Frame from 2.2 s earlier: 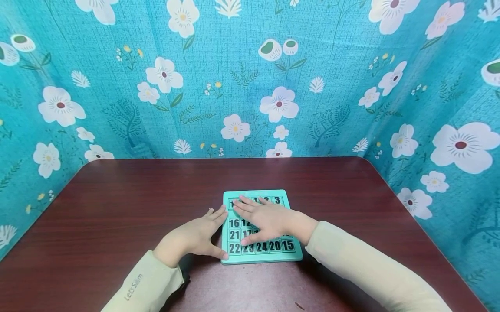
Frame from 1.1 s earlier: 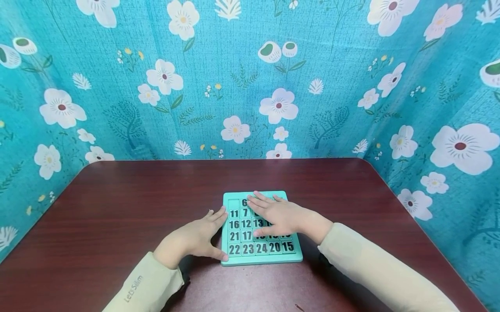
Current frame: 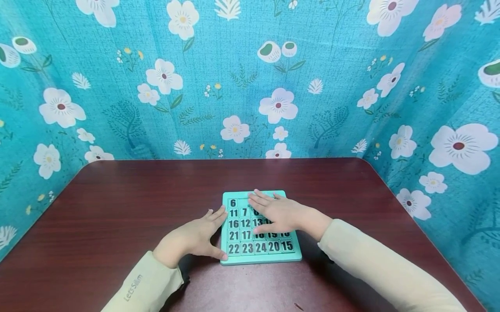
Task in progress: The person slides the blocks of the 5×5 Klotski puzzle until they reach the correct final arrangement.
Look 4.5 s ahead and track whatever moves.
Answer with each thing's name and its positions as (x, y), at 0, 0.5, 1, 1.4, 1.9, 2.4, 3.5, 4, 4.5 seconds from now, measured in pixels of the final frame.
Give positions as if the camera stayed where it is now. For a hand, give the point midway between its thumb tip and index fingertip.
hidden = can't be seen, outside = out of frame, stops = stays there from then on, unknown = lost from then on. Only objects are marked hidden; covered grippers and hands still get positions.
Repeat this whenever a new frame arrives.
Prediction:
number 2 tile: hidden hidden hidden (267, 201) (258, 202) stops
number 3 tile: hidden hidden hidden hidden hidden (277, 201) hidden (266, 202) (266, 202)
right hand: (254, 216) (257, 217) (254, 215) (271, 214) (263, 215) (278, 212) unknown

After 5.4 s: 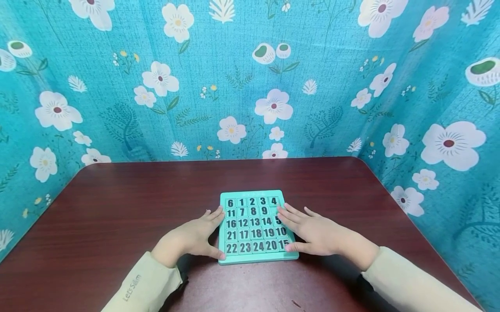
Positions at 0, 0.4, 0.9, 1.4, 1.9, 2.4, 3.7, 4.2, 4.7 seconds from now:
number 5 tile: (278, 220) (278, 214) (277, 212) stops
number 10 tile: (281, 231) (281, 231) (281, 231) (281, 232) (280, 227) (278, 220) stops
number 15 tile: (284, 244) (284, 244) (284, 244) (284, 244) (284, 244) (284, 244) (281, 232) stops
number 20 tile: (271, 245) (271, 245) (271, 245) (271, 245) (271, 245) (271, 245) (271, 245) (273, 246) (284, 245)

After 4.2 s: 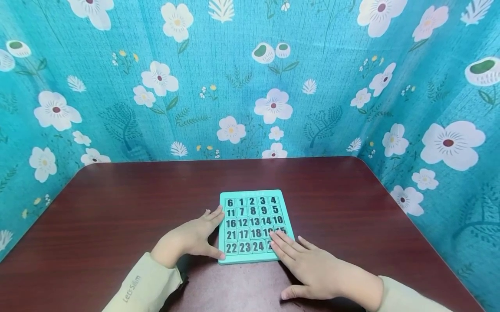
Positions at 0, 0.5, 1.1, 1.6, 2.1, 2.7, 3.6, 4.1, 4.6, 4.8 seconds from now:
number 20 tile: (273, 245) (283, 245) hidden hidden hidden hidden hidden hidden hidden hidden
right hand: (279, 268) (291, 266) (269, 268) unknown

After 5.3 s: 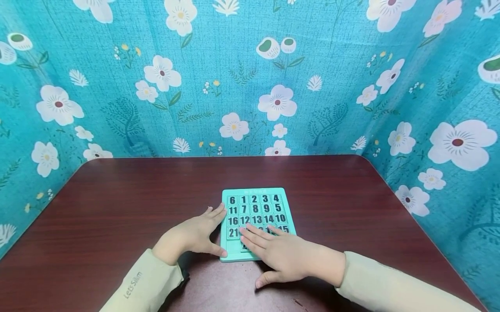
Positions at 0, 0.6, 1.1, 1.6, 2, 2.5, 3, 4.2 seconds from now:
number 11 tile: (233, 211) (233, 211) (233, 211) (233, 211) (233, 211) (233, 211) hidden (233, 222)
number 21 tile: (233, 232) (233, 240) (234, 246) stops
number 16 tile: (233, 221) (233, 221) (233, 221) (233, 222) (233, 229) stops
right hand: (251, 261) (241, 268) (245, 263) (241, 244) (242, 256) (243, 235) unknown

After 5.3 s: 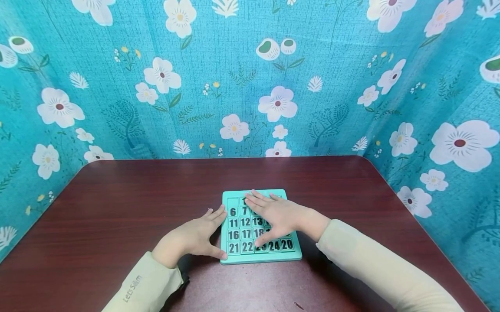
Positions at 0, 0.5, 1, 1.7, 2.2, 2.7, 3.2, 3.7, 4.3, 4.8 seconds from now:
number 1 tile: (245, 201) (243, 201) (233, 202) stops
number 2 tile: hidden hidden hidden (254, 200) (251, 201) (247, 201) stops
number 3 tile: hidden hidden hidden hidden hidden hidden hidden (265, 200) (255, 201) (255, 201)
right hand: (252, 222) (249, 220) (240, 221) (259, 216) unknown

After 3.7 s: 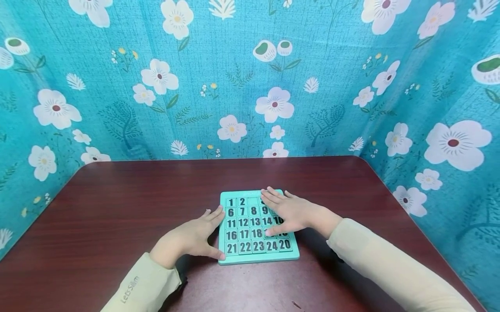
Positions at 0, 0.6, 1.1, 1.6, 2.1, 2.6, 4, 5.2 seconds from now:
number 3 tile: (263, 200) (253, 201) stops
number 10 tile: (278, 221) (278, 221) (278, 221) (278, 221) (278, 221) (278, 221) (279, 220) (276, 210)
right hand: (266, 214) (255, 214) (274, 216) (283, 222) (274, 220) unknown

